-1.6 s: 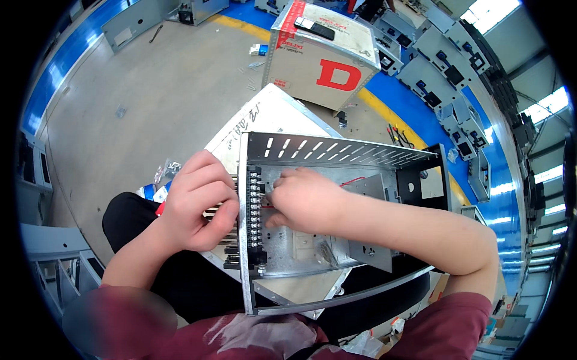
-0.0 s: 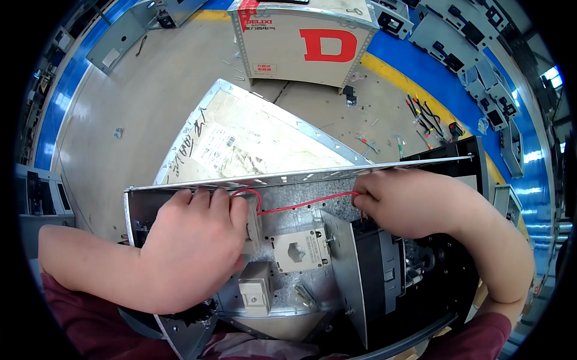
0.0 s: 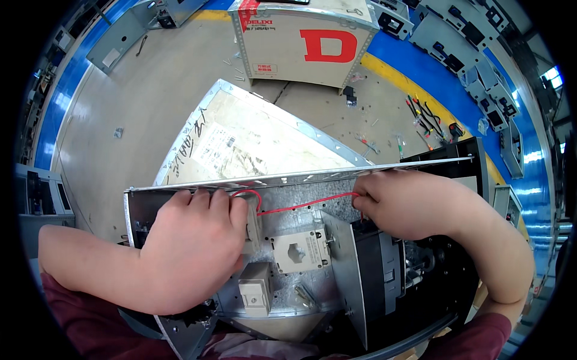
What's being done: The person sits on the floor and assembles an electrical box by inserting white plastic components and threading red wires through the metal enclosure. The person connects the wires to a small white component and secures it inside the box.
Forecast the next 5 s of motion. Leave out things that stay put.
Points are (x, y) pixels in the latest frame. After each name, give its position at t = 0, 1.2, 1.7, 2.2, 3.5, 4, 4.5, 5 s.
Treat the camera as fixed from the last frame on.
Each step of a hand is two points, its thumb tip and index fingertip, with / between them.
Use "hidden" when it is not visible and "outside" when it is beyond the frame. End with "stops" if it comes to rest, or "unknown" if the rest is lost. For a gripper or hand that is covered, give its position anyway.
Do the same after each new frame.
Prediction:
left hand: (228, 258)/(223, 220) (197, 259)/(205, 222) (203, 265)/(206, 235) (205, 252)/(200, 241) (210, 268)/(203, 251) (205, 234)/(214, 226) (205, 231)/(218, 228) (212, 232)/(212, 230)
right hand: (377, 210)/(374, 207) (367, 225)/(367, 213) (362, 223)/(359, 210) (347, 211)/(360, 186) (264, 223)/(238, 199) (264, 216)/(244, 190) (264, 216)/(238, 192) (265, 225)/(257, 210)

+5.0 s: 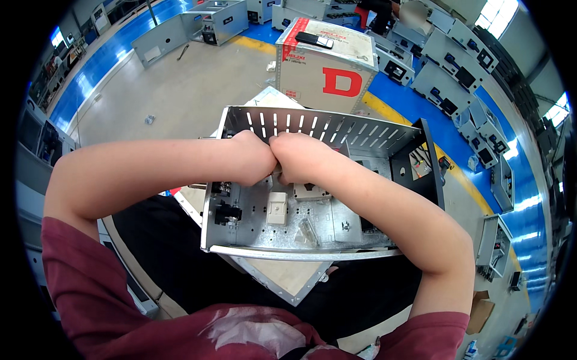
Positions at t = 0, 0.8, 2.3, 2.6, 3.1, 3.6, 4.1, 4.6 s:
left hand: (248, 174)/(248, 174) (234, 144)/(241, 137) (262, 182)/(250, 166) (262, 175)/(256, 161) (253, 162)/(255, 159) (254, 169)/(268, 153) (252, 164)/(255, 162) (253, 169)/(253, 161)

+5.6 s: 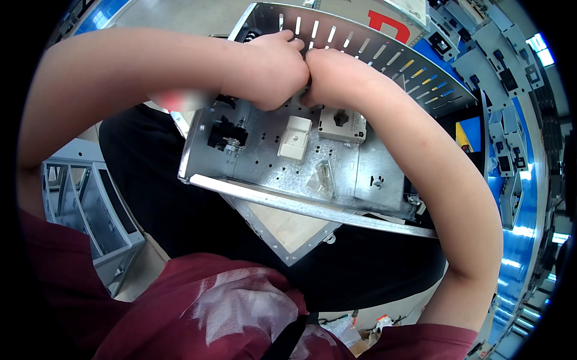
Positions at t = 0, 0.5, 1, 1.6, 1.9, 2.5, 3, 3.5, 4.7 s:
white plastic fuse holder: hidden hidden (304, 86) (301, 89) (302, 81) (298, 74) hidden hidden hidden
left hand: (263, 89)/(267, 85) (251, 87)/(254, 79) (262, 95)/(265, 88) (298, 56)/(286, 37) (162, 20)/(176, 26) (139, 24)/(152, 59) (299, 75)/(286, 66) (293, 93)/(305, 63) (290, 87)/(302, 74)
right hand: (311, 106)/(315, 87) (302, 99)/(298, 82) (317, 102)/(317, 94) (310, 103)/(317, 81) (315, 106)/(320, 77) (307, 105)/(316, 69) (443, 81)/(442, 88) (408, 119)/(394, 121) (406, 132)/(392, 127)

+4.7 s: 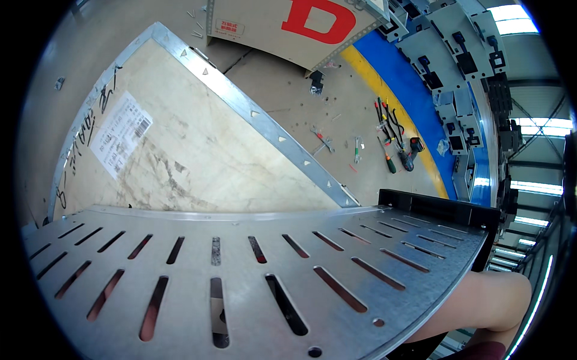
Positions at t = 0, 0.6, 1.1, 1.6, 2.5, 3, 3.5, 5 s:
red wire: hidden hidden hidden (226, 247) (219, 252) (218, 252) (216, 246) (219, 262)
left hand: (135, 313)/(136, 274) (136, 320)/(142, 282) (154, 333)/(153, 300) unknown
right hand: (345, 301)/(324, 280) (349, 300)/(335, 284) (352, 295)/(345, 281) (310, 245)/(305, 232) (308, 252)/(309, 231) (314, 253)/(312, 233) (305, 253)/(316, 225) (309, 248)/(328, 222)

